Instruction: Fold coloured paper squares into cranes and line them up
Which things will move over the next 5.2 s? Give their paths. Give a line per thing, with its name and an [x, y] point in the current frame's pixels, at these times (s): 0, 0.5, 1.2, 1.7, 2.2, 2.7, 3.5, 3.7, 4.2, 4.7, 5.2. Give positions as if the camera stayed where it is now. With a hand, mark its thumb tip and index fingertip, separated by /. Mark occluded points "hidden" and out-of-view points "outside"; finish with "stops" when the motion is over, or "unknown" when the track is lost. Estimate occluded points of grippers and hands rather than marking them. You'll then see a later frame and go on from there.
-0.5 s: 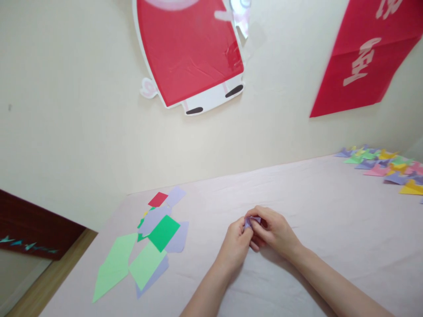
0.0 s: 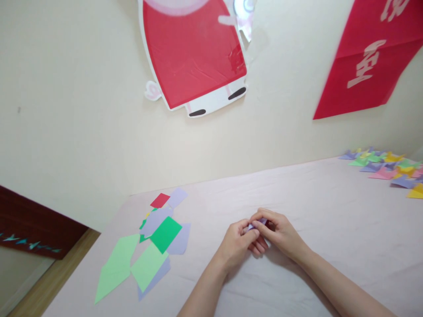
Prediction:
lavender paper crane: [252, 225] [251, 221] [253, 225] [253, 228] [251, 225] [253, 229] [259, 222] [247, 233] [251, 230] [247, 223] [245, 225]
left hand: [263, 229]/[266, 231] [249, 217]/[253, 231] [254, 219]/[255, 231] [257, 222]/[256, 233] [255, 227]/[254, 234] [257, 232]/[260, 239] [263, 246]/[258, 236] [266, 241]/[257, 238] [260, 236]/[252, 227] [250, 222]/[244, 218] [254, 228]/[246, 220]
right hand: [253, 222]/[250, 227] [255, 216]/[256, 223] [256, 214]/[261, 227] [253, 216]/[260, 227] [256, 213]/[264, 224] [253, 220]/[264, 232] [259, 216]/[269, 227] [252, 227]/[263, 238] [252, 222]/[264, 233] [251, 227]/[246, 219] [254, 222]/[251, 220]

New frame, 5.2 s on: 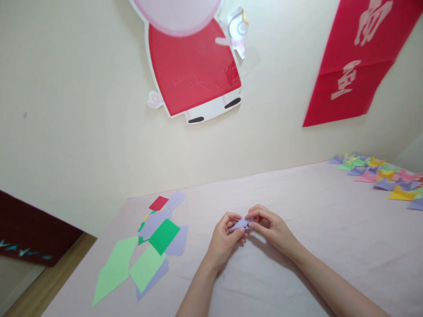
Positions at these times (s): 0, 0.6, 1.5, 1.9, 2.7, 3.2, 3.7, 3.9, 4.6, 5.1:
lavender paper crane: [241, 225] [244, 226] [243, 217] [242, 222] [246, 227] [243, 224] stops
left hand: [249, 228]/[242, 221] [244, 226]/[245, 227] [237, 222]/[239, 225] [242, 224]/[244, 228] [249, 226]/[248, 232] [244, 223]/[244, 227] [243, 223]/[242, 226] [243, 223]/[242, 227] [242, 222]/[244, 227] [240, 221]/[241, 225]

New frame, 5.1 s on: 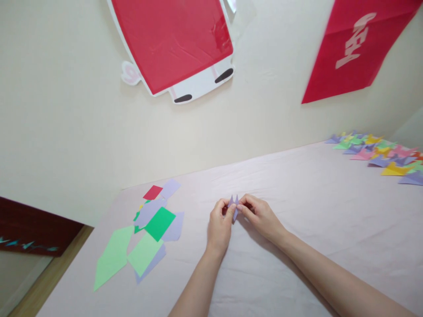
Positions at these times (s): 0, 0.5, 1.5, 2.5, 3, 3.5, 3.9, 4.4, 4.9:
lavender paper crane: [234, 207] [236, 204] [239, 205] [238, 208] [241, 202] [239, 205] [241, 208] [243, 207] [242, 205]
right hand: [238, 205]/[239, 211] [239, 204]/[241, 210] [237, 206]/[241, 210] [238, 206]/[241, 211] [240, 203]/[243, 209] [240, 203]/[245, 209] [239, 204]/[238, 202] [240, 203]/[240, 201] [240, 203]/[241, 205]

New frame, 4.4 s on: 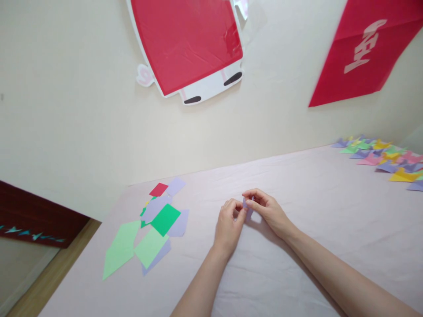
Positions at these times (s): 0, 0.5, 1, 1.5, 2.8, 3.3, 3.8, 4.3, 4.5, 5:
lavender paper crane: [247, 206] [246, 204] [245, 205] [243, 205] [244, 209] [250, 209] [247, 205] [238, 203] [240, 203] [243, 203]
left hand: [245, 208]/[245, 213] [245, 207]/[244, 209] [242, 204]/[243, 205] [240, 202]/[242, 208] [240, 205]/[240, 209] [244, 207]/[244, 210] [245, 207]/[246, 209] [237, 200]/[236, 207] [237, 201]/[237, 208] [247, 206]/[244, 209]

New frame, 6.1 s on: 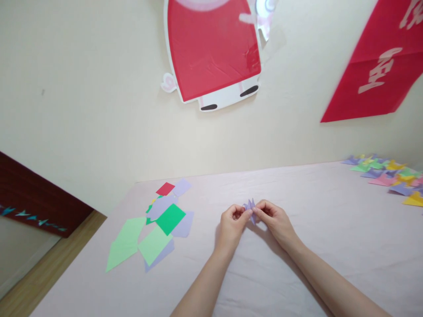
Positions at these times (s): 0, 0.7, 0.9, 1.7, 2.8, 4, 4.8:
left hand: [251, 211]/[247, 215] [249, 209]/[246, 211] [248, 210]/[244, 211] [248, 213]/[239, 205] [260, 221]/[256, 228] [253, 215]/[253, 222] [250, 215]/[255, 216]
right hand: [252, 207]/[256, 216] [251, 208]/[254, 211] [252, 209]/[254, 212] [251, 210]/[251, 205] [254, 207]/[258, 217] [258, 205]/[258, 210] [258, 212]/[259, 217]

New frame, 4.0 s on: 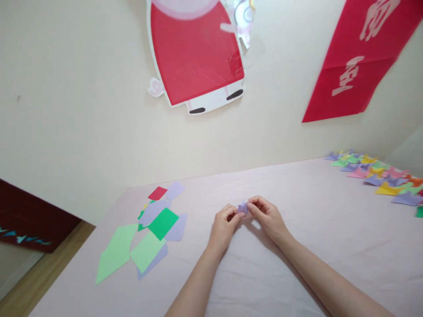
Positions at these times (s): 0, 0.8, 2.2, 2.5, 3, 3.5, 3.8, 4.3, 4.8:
lavender paper crane: [243, 209] [243, 214] hidden outside hidden hidden hidden hidden hidden
yellow paper square: [145, 206] [145, 206] [145, 206] [145, 206] [145, 206] [145, 206] [145, 206] [145, 206] [132, 210]

